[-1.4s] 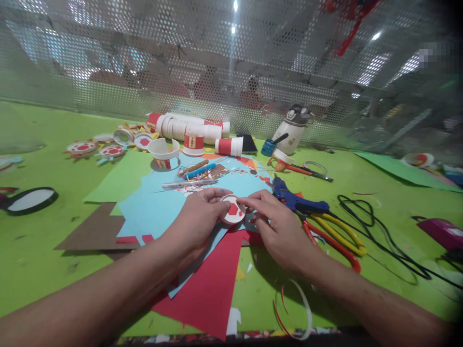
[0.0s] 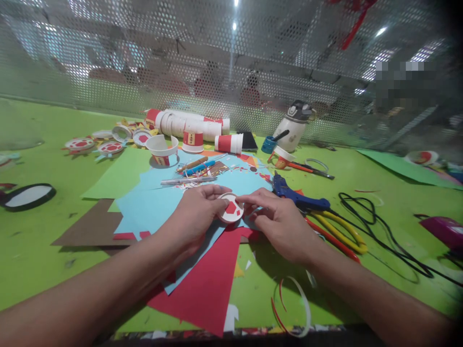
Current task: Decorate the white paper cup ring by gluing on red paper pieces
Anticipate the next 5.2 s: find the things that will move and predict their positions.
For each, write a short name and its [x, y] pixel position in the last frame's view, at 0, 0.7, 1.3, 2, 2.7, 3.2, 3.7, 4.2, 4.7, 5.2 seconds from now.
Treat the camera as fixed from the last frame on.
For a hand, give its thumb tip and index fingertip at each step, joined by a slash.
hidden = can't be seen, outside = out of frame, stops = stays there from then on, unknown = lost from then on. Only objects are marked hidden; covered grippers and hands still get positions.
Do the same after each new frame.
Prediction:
white paper cup ring with red decorations: [231, 208] [231, 210] [231, 211] [232, 209] [232, 212] [231, 213] [232, 211] [234, 214] stops
left hand: [236, 205]/[233, 192] [237, 205]/[234, 194] [233, 209]/[235, 196] [232, 208]/[236, 197] [237, 209]/[238, 200] [236, 209]/[237, 199] [235, 207]/[237, 196] [240, 214]/[246, 195] [240, 216]/[246, 196] [240, 212]/[243, 197]
right hand: [257, 216]/[231, 203] [262, 220]/[231, 208] [266, 222]/[233, 210] [265, 216]/[238, 202] [258, 210]/[237, 210] [258, 211]/[236, 212] [259, 198]/[246, 191] [245, 212]/[236, 198] [244, 216]/[234, 198] [241, 214]/[234, 198]

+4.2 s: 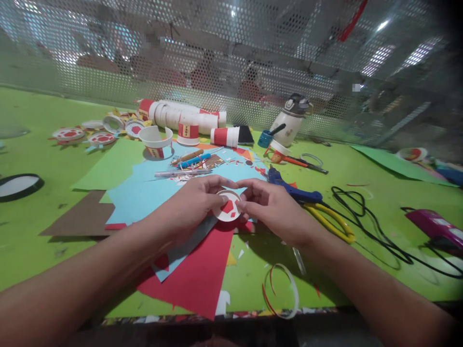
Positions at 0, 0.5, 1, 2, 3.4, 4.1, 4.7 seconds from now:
white paper cup ring with red decorations: [228, 205] [228, 208] [227, 209] [233, 189] [236, 186] stops
left hand: [234, 205]/[240, 186] [234, 207]/[240, 188] [234, 203]/[237, 189] [230, 180]/[241, 184] [242, 190]/[242, 186] [242, 191]/[242, 187] [239, 189]/[240, 187]
right hand: [238, 204]/[231, 190] [238, 207]/[229, 190] [235, 205]/[228, 190] [245, 189]/[245, 166] [248, 188]/[248, 173] [249, 188]/[248, 174] [252, 183]/[251, 175]

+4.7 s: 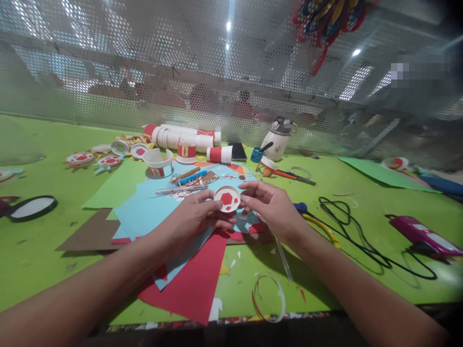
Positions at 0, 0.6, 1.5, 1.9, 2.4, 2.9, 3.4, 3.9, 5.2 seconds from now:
white paper cup ring with red decorations: [227, 200] [226, 202] [223, 203] [223, 207] [222, 206] [224, 207] [221, 205] [220, 206] [226, 214]
left hand: [229, 203]/[231, 201] [231, 203]/[232, 210] [230, 205]/[232, 207] [231, 206]/[225, 213] [230, 207]/[226, 214] [230, 206]/[227, 215] [229, 205]/[226, 210] [228, 204]/[218, 188] [238, 212]/[226, 216]
right hand: [239, 197]/[239, 190] [236, 203]/[235, 195] [237, 208]/[231, 209] [235, 209]/[235, 212] [235, 209]/[231, 211] [234, 211]/[235, 218] [234, 211]/[237, 216] [234, 212]/[237, 216] [239, 202]/[237, 206]

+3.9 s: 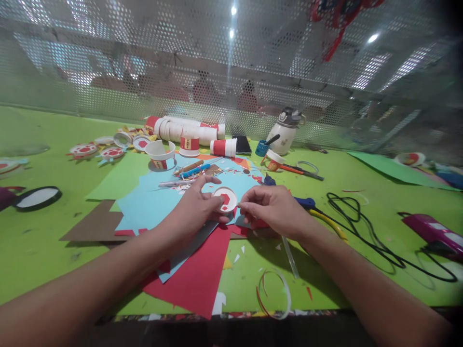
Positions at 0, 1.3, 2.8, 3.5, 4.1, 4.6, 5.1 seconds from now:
white paper cup ring with red decorations: [224, 200] [230, 208] [228, 202] stops
blue hot glue gun: [302, 202] [302, 202] hidden [273, 199] stops
left hand: [232, 198]/[222, 182] [243, 206]/[230, 211] [234, 198]/[226, 205] stops
right hand: [239, 206]/[242, 210] [244, 196]/[242, 200] unknown

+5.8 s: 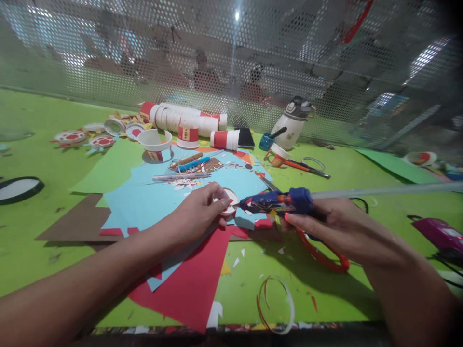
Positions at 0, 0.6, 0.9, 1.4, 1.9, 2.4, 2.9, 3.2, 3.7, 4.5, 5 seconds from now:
white paper cup ring with red decorations: [227, 202] [227, 201] [227, 198] [229, 197] [234, 201] [235, 205] [234, 209] stops
blue hot glue gun: [279, 201] [284, 197] [300, 183] [275, 195] [268, 185] stops
small red paper piece: [231, 201] [231, 200] [229, 199] [233, 196] [239, 202] [246, 204] [241, 216] [241, 218] stops
left hand: [237, 200]/[226, 206] [238, 199]/[227, 204] [237, 197]/[225, 203] [240, 195]/[227, 203] [246, 201]/[233, 209] [237, 207]/[245, 200] [237, 210]/[240, 182] [238, 212]/[239, 184] stops
right hand: [285, 219]/[287, 227] [290, 216]/[291, 222] [297, 199]/[289, 193] [285, 194]/[276, 188] [242, 198]/[242, 206] [250, 204]/[252, 212] [245, 215]/[247, 222] [246, 217]/[247, 225] [244, 219]/[247, 226] [243, 219]/[247, 223] [247, 214]/[249, 220]

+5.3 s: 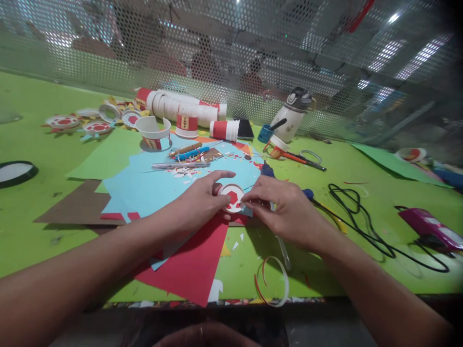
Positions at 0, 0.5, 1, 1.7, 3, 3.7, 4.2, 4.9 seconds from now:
right hand: [248, 201]/[242, 206] [249, 201]/[239, 207] [249, 201]/[239, 207] [248, 204]/[235, 205] [253, 200]/[238, 202] [250, 204]/[235, 209] [258, 195]/[242, 197] [255, 204]/[238, 204]

